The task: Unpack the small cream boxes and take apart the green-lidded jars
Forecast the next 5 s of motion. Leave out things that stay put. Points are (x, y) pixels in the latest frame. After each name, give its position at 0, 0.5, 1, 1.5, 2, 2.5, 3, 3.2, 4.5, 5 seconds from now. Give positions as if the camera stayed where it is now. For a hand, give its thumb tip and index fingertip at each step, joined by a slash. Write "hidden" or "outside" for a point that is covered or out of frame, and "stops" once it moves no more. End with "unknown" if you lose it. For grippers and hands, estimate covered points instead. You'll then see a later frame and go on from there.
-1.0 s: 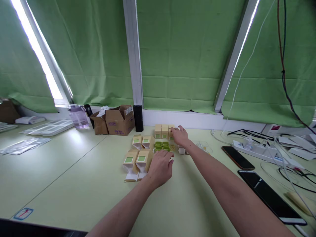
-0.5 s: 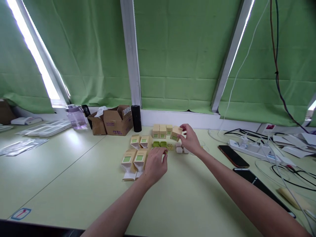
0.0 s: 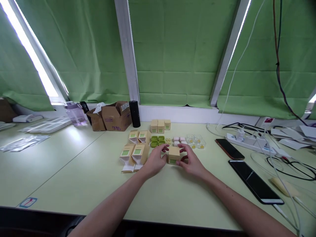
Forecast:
small cream box with green label: (174, 155) (175, 155) (174, 155) (173, 155) (172, 153) (172, 152) (174, 148) (175, 148) (174, 152) (177, 151)
left hand: (166, 155)/(169, 146) (166, 157)/(170, 150) (165, 156)/(169, 151) (163, 156)/(167, 152) (170, 162)/(168, 146) (173, 159)/(169, 148) (170, 153)/(171, 146) (171, 153)/(172, 147) (173, 160)/(172, 148) (173, 159)/(172, 150)
right hand: (177, 162)/(177, 148) (182, 158)/(180, 150) (183, 155)/(181, 150) (184, 153)/(182, 148) (183, 155)/(178, 147) (184, 144)/(184, 138) (174, 155)/(178, 141) (175, 156)/(178, 141) (179, 151)/(181, 143) (189, 143)/(188, 138)

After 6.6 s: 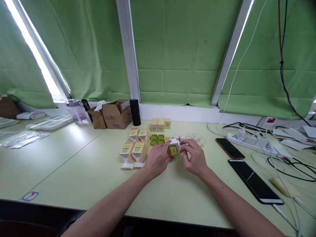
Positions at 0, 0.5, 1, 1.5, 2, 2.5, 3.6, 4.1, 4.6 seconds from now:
small cream box with green label: (174, 147) (173, 148) (173, 149) (174, 146) (171, 146) (165, 137) (167, 139) (172, 143) (177, 139)
green jar lid with white inner pot: (174, 150) (173, 150) (174, 151) (176, 148) (178, 145) (184, 145) (178, 152) stops
clear plastic jar shell: hidden hidden hidden hidden (181, 146) (187, 148) (178, 157) stops
left hand: (172, 157)/(171, 142) (170, 156)/(169, 141) (172, 157)/(173, 142) (170, 153)/(175, 141) (167, 151)/(171, 138) (163, 144)/(158, 130) (161, 139)/(164, 142) (165, 142)/(171, 140) (171, 153)/(170, 136)
right hand: (185, 153)/(181, 154) (180, 156)/(177, 151) (178, 152)/(177, 152) (178, 148)/(179, 152) (183, 142)/(184, 145) (187, 139)/(188, 142) (180, 146)/(179, 144) (176, 148)/(174, 146) (181, 144)/(180, 142)

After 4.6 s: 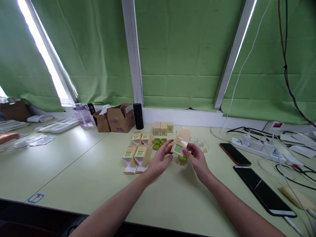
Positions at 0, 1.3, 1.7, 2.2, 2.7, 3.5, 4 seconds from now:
right hand: (184, 148)/(183, 147) (179, 152)/(182, 148) (178, 153)/(181, 150) (182, 150)/(182, 147) stops

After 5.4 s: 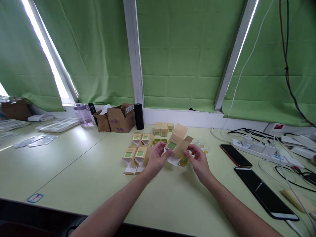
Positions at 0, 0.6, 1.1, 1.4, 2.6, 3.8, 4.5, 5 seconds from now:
small cream box with green label: (178, 144) (179, 151) (168, 136) (170, 140) (195, 132) stops
left hand: (173, 150)/(169, 148) (166, 155)/(172, 157) (165, 145)/(162, 146) (167, 144)/(164, 146) (170, 150)/(171, 150) (171, 154)/(172, 151) (172, 155)/(173, 154) (170, 154)/(171, 152)
right hand: (184, 150)/(183, 147) (184, 154)/(184, 147) (181, 154)/(180, 148) (177, 152)/(177, 149) (200, 133)/(202, 133) (196, 148)/(193, 145) (208, 150)/(208, 142) (181, 163)/(182, 155)

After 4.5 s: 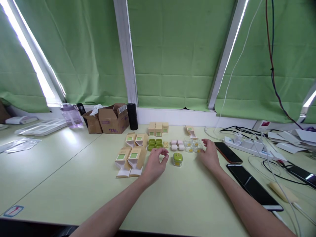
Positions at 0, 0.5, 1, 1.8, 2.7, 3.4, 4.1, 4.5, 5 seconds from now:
green jar lid with white inner pot: (178, 157) (176, 155) (178, 151) (176, 154) (172, 156) (170, 157) (161, 148) stops
clear plastic jar shell: (177, 163) (176, 161) (178, 157) (180, 156) (175, 158) (174, 160) (181, 152) (199, 150) (199, 155)
left hand: (166, 156)/(167, 154) (165, 154)/(165, 152) (163, 153)/(164, 150) (166, 154)/(167, 151) (168, 154)/(168, 153) (167, 155)/(167, 155) (159, 144)/(156, 147) stops
right hand: (201, 149)/(201, 141) (176, 163)/(176, 155) (185, 151)/(180, 152) (179, 160)/(181, 144) (173, 163)/(177, 147) (172, 164)/(174, 149) (182, 158)/(182, 154) (204, 151)/(202, 152) (209, 159)/(204, 159)

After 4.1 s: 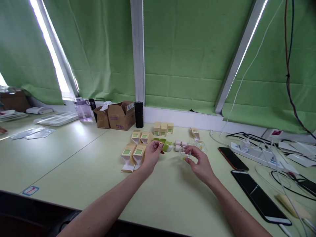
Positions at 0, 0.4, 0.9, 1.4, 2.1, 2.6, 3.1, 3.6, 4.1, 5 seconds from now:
green jar lid with white inner pot: (166, 147) (166, 147) (166, 146) (166, 147) (170, 155) (176, 154) (181, 153) (178, 155) (177, 156) (176, 158)
clear plastic jar shell: (186, 153) (203, 153) (203, 157) (205, 157) stops
left hand: (164, 143)/(161, 146) (164, 143)/(161, 145) (164, 143)/(162, 146) (164, 144)/(162, 147) (170, 153)/(166, 154) (169, 147)/(166, 155) (168, 146)/(165, 152) (169, 147)/(167, 148) (175, 158)/(178, 151) (175, 160)/(178, 157)
right hand: (186, 158)/(186, 154) (209, 154)/(207, 155) (213, 163)/(208, 162) (211, 162)/(209, 158) (181, 161)/(173, 156) (178, 159)/(178, 152) (186, 153)/(182, 153) (179, 156)/(181, 153) (179, 161)/(177, 153) (178, 162)/(174, 155)

